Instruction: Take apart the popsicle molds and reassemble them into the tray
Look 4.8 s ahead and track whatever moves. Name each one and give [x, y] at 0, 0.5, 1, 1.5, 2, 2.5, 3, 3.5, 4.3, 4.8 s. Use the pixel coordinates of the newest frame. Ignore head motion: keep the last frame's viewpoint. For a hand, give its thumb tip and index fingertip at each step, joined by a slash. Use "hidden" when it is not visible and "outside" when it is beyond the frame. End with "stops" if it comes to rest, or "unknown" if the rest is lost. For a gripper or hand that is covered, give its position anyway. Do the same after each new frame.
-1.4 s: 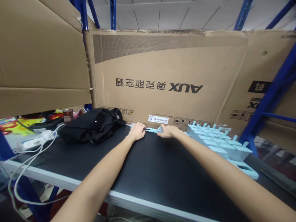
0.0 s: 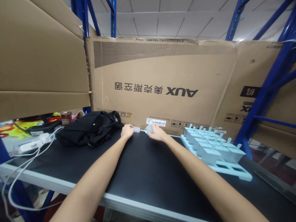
translucent popsicle mold cup: [150, 129] [136, 133] stops
translucent popsicle mold cup: [211, 158] [211, 158] [211, 158] [210, 158] [216, 156] [162, 132] [159, 131] [158, 131] [157, 133] [157, 130]
light blue popsicle stick: hidden hidden [214, 148] [213, 146] [220, 145] [157, 128] [151, 132] [151, 133] hidden hidden
right hand: [149, 133]/[153, 128] [140, 134]/[141, 128] [219, 160]/[225, 157] [202, 158]/[217, 168] [206, 154]/[217, 163] [160, 136]/[162, 133] [156, 134]/[161, 132] [156, 132]/[159, 130] [154, 136]/[158, 133] [157, 135]/[157, 132]

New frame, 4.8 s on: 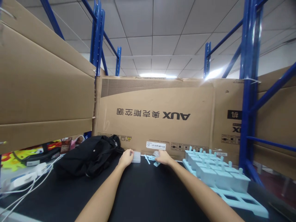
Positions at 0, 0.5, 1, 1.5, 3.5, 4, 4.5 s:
translucent popsicle mold cup: [157, 154] [145, 154] [146, 153] [134, 164] stops
translucent popsicle mold cup: [240, 184] [240, 184] [240, 184] [240, 184] [240, 184] [237, 183] [248, 172]
light blue popsicle stick: hidden [240, 170] [240, 170] [240, 170] [240, 170] [238, 170] [267, 159]
left hand: [132, 153]/[134, 153] [132, 153]/[133, 153] [133, 153]/[134, 153] [129, 153]/[132, 150] [131, 155]/[133, 152] [134, 155]/[134, 152] [137, 161]/[136, 156]
right hand: [157, 159]/[158, 156] [147, 160]/[146, 154] [147, 160]/[147, 153] [131, 171]/[134, 159] [223, 178]/[234, 177] [228, 185]/[243, 192] [237, 167]/[242, 172]

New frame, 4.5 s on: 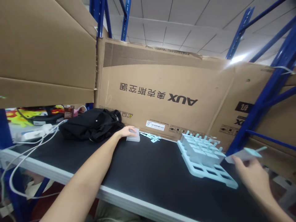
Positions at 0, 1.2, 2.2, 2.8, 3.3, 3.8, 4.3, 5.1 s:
translucent popsicle mold cup: [239, 157] [158, 131] [144, 132] [150, 132] [158, 134] [168, 138] stops
light blue popsicle stick: [261, 149] [151, 135] hidden hidden hidden hidden hidden hidden
right hand: [229, 152]/[231, 156] [153, 135]/[160, 130] [142, 136]/[146, 130] [152, 137]/[153, 131] [157, 139]/[158, 134] [169, 142]/[168, 136] [158, 142]/[157, 141] [182, 149]/[182, 144]

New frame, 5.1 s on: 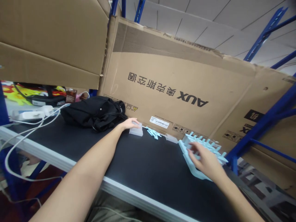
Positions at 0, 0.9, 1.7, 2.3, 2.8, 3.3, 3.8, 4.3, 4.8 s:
translucent popsicle mold cup: hidden [213, 166] [226, 162] [165, 129] [160, 125] [161, 127] [169, 141] [170, 145] [169, 143]
light blue popsicle stick: hidden [222, 155] [241, 158] [157, 127] [154, 123] hidden hidden hidden hidden
left hand: [139, 128]/[139, 124] [136, 120]/[135, 120] [137, 122]/[136, 122] [136, 126]/[137, 124] [139, 129]/[138, 127] stops
right hand: [188, 151]/[188, 146] [205, 165]/[214, 171] [217, 161]/[223, 166] [161, 134]/[164, 127] [155, 129]/[160, 125] [159, 132]/[162, 125] [173, 147]/[171, 141] [164, 140]/[162, 135] [171, 147]/[166, 143]

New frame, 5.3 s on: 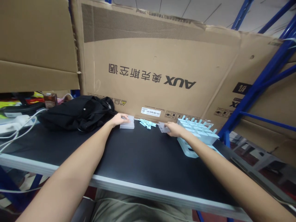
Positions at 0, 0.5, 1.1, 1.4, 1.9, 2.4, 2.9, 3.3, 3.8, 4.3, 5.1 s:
translucent popsicle mold cup: [192, 138] [192, 138] [192, 138] [192, 138] [194, 136] [168, 136] [165, 141] [165, 143] [163, 146] [163, 147] [169, 134]
light blue popsicle stick: hidden hidden hidden hidden [202, 124] [164, 125] [148, 122] [153, 123] hidden hidden hidden
light blue popsicle mold lid: hidden hidden hidden [193, 134] [197, 130] [166, 132] [162, 138] [162, 140] [151, 127] [147, 124] hidden
left hand: [131, 122]/[129, 120] [131, 122]/[129, 120] [130, 118]/[129, 118] [129, 115]/[128, 116] [135, 104]/[135, 106] [161, 120]/[158, 120] [145, 121]/[145, 120] [160, 143]/[163, 135] [153, 134]/[152, 128] [148, 122]/[149, 120] [162, 134]/[162, 131]
right hand: [169, 133]/[165, 128] [168, 133]/[164, 127] [186, 138]/[197, 135] [184, 139]/[193, 145] [186, 136]/[194, 136] [166, 142]/[169, 135] [165, 147]/[167, 141] [161, 147]/[165, 142] [159, 151]/[165, 145] [159, 151]/[165, 145] [175, 135]/[172, 131]

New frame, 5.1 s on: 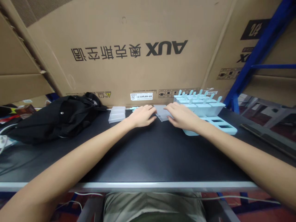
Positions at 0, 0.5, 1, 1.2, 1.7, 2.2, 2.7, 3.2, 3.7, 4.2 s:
translucent popsicle mold cup: [215, 110] [215, 110] [216, 109] [217, 109] [217, 108] [232, 93] [151, 123] [159, 127] [158, 115] [143, 105]
light blue popsicle stick: [219, 99] [219, 99] [221, 98] [221, 98] [224, 97] [192, 103] [141, 113] [139, 105] [140, 108] hidden
light blue popsicle mold lid: hidden [218, 104] [219, 104] [219, 104] [221, 103] [245, 79] [149, 118] [154, 122] [154, 114] [142, 109]
left hand: [156, 117]/[156, 114] [165, 120]/[164, 116] [163, 120]/[164, 116] [164, 120]/[164, 115] [119, 109]/[119, 106] [116, 114]/[116, 113] [144, 111]/[145, 112] [136, 102]/[135, 103] [122, 115]/[121, 113] [118, 116]/[119, 114]
right hand: [171, 115]/[166, 111] [214, 109]/[225, 103] unknown

